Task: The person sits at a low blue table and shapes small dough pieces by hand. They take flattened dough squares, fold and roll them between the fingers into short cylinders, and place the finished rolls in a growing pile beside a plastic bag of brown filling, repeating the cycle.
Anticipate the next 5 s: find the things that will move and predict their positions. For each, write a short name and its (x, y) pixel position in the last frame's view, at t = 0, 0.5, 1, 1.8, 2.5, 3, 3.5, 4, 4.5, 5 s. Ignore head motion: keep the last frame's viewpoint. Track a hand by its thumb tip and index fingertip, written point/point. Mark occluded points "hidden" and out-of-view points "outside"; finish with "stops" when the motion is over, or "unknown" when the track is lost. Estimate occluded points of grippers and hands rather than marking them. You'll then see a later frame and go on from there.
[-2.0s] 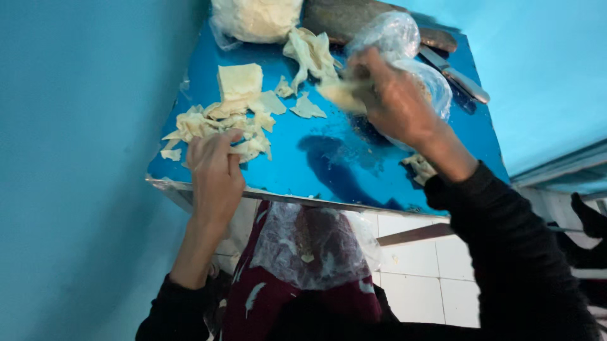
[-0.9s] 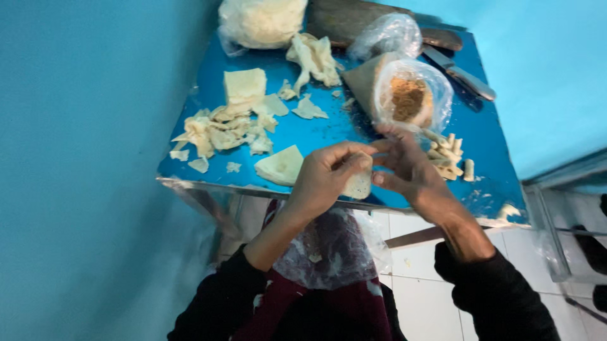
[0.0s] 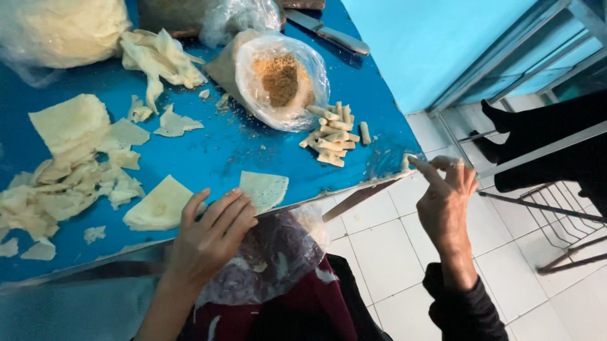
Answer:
thin dough wrapper: (263, 190) (265, 185) (262, 184) (262, 182) (265, 183) (262, 184) (252, 182) (258, 181) (257, 177) (247, 174)
left hand: (253, 223)/(252, 209) (241, 218)/(250, 203) (245, 216)/(250, 201) (244, 210)/(249, 199) (250, 209)/(250, 200) (247, 207)/(246, 203) (248, 207)/(242, 205) (242, 204)/(243, 203) (260, 203)/(256, 191) (249, 191)/(252, 186)
right hand: (437, 184)/(412, 162) (380, 176)/(353, 164) (282, 166)/(244, 158) (305, 73)/(284, 58) (291, 77)/(288, 62) (295, 60)/(297, 34) (272, 189)/(267, 180) (286, 173)/(282, 157) (283, 175)/(274, 153) (266, 191)/(248, 162)

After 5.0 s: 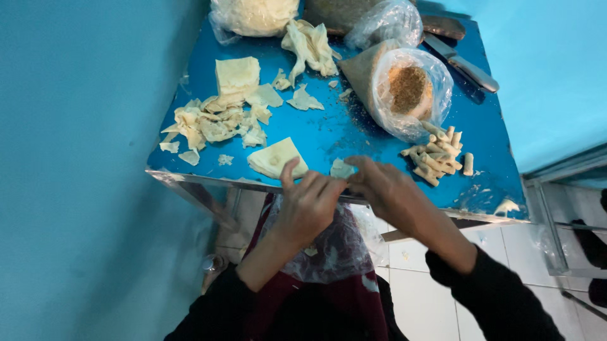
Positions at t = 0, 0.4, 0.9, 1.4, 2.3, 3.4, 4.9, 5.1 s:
thin dough wrapper: hidden hidden hidden hidden hidden (400, 104) (359, 182) (359, 181)
left hand: (336, 187)/(341, 183) (333, 188)/(337, 185) (332, 164)/(330, 166) (329, 182)/(330, 184) (277, 176)/(265, 150) (272, 180)/(273, 159) (326, 203)/(346, 188) (328, 203)/(346, 188)
right hand: (352, 193)/(348, 161) (360, 185)/(354, 161) (351, 166)/(345, 140) (355, 181)/(354, 155) (430, 152)/(445, 114) (409, 123)/(424, 104) (390, 174)/(371, 154) (401, 198)/(365, 183)

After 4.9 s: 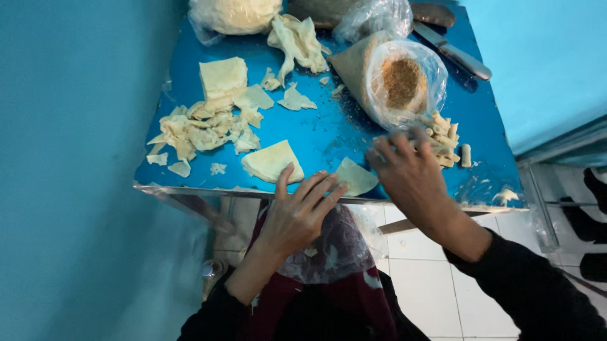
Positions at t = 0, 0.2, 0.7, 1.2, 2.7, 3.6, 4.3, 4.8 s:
thin dough wrapper: (354, 178) (354, 176) (355, 179) (355, 177) (352, 174) (350, 175) (342, 176) (343, 179)
left hand: (322, 201)/(341, 185) (323, 201)/(341, 184) (339, 197)/(335, 188) (335, 190)/(331, 178) (343, 196)/(347, 183) (337, 180)/(340, 176) (340, 170)/(332, 167) (329, 183)/(330, 181)
right hand: (385, 167)/(364, 148) (397, 191)/(360, 178) (380, 95)/(392, 60) (407, 77)/(418, 42) (373, 176)/(370, 142) (349, 178)/(335, 134) (352, 172)/(339, 127) (355, 182)/(350, 144)

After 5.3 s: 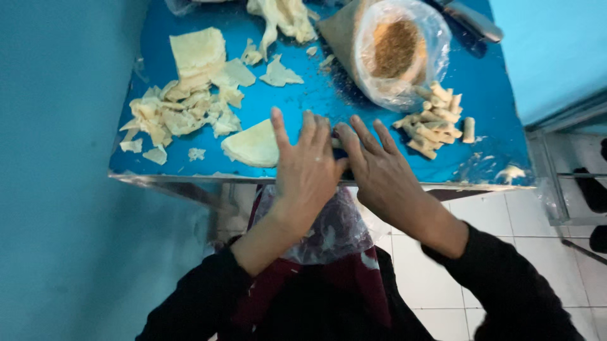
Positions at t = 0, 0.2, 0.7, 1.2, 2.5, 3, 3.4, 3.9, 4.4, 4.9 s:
stack of fan-shaped dough wrappers: (251, 145) (251, 145) (251, 145) (316, 121) (299, 153) (306, 159) (306, 151) (312, 156) (276, 140) (269, 144)
thin dough wrapper: hidden hidden hidden hidden hidden hidden hidden hidden (367, 128) (353, 161)
left hand: (350, 162)/(331, 124) (324, 160)/(303, 119) (261, 145)/(249, 125) (242, 136)/(239, 132) (295, 157)/(303, 134) (306, 159)/(302, 130) (315, 161)/(302, 126) (308, 153)/(303, 126) (297, 150)/(290, 114) (335, 190)/(331, 174)
right hand: (365, 175)/(344, 133) (347, 144)/(338, 108) (355, 123)/(343, 83) (347, 120)/(326, 78) (316, 160)/(320, 120) (331, 152)/(332, 124) (329, 154)/(333, 129) (327, 152)/(334, 118) (372, 140)/(377, 112) (538, 195)/(531, 165)

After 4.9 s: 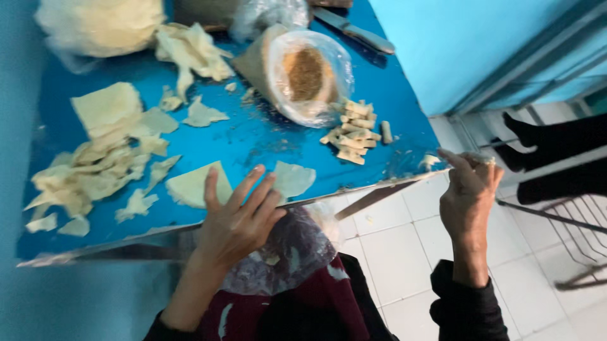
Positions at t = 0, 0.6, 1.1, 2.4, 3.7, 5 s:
left hand: (281, 210)/(274, 196) (272, 211)/(282, 196) (280, 207)/(282, 195) (278, 194)/(268, 186) (279, 192)/(279, 181) (271, 168)/(276, 170)
right hand: (452, 173)/(439, 149) (377, 170)/(348, 157) (328, 197)/(301, 175) (312, 104)/(318, 83) (318, 170)/(298, 145) (290, 165)/(276, 132)

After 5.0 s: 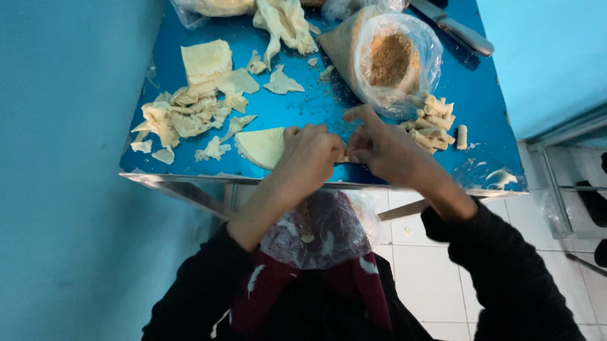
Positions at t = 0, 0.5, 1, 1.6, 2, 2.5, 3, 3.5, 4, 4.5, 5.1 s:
stack of fan-shaped dough wrappers: (261, 147) (261, 147) (261, 147) (261, 147) (262, 147) (265, 145) (262, 139) (264, 146) (273, 145) (321, 80) (277, 151)
left hand: (333, 153)/(337, 156) (329, 158)/(332, 157) (346, 184)/(341, 154) (269, 157)/(256, 132) (263, 160)/(252, 128) (269, 167)/(275, 146) (284, 147)/(273, 145) (269, 144)/(263, 143) (256, 149)/(249, 138) (262, 154)/(253, 140) (282, 152)/(287, 139)
right hand: (353, 154)/(347, 118) (351, 150)/(348, 124) (374, 182)/(359, 153) (429, 124)/(444, 88) (284, 161)/(278, 122) (296, 133)/(300, 105) (296, 135)/(297, 109) (293, 132)/(287, 103) (292, 144)/(273, 101) (355, 97)/(336, 66) (307, 146)/(307, 82)

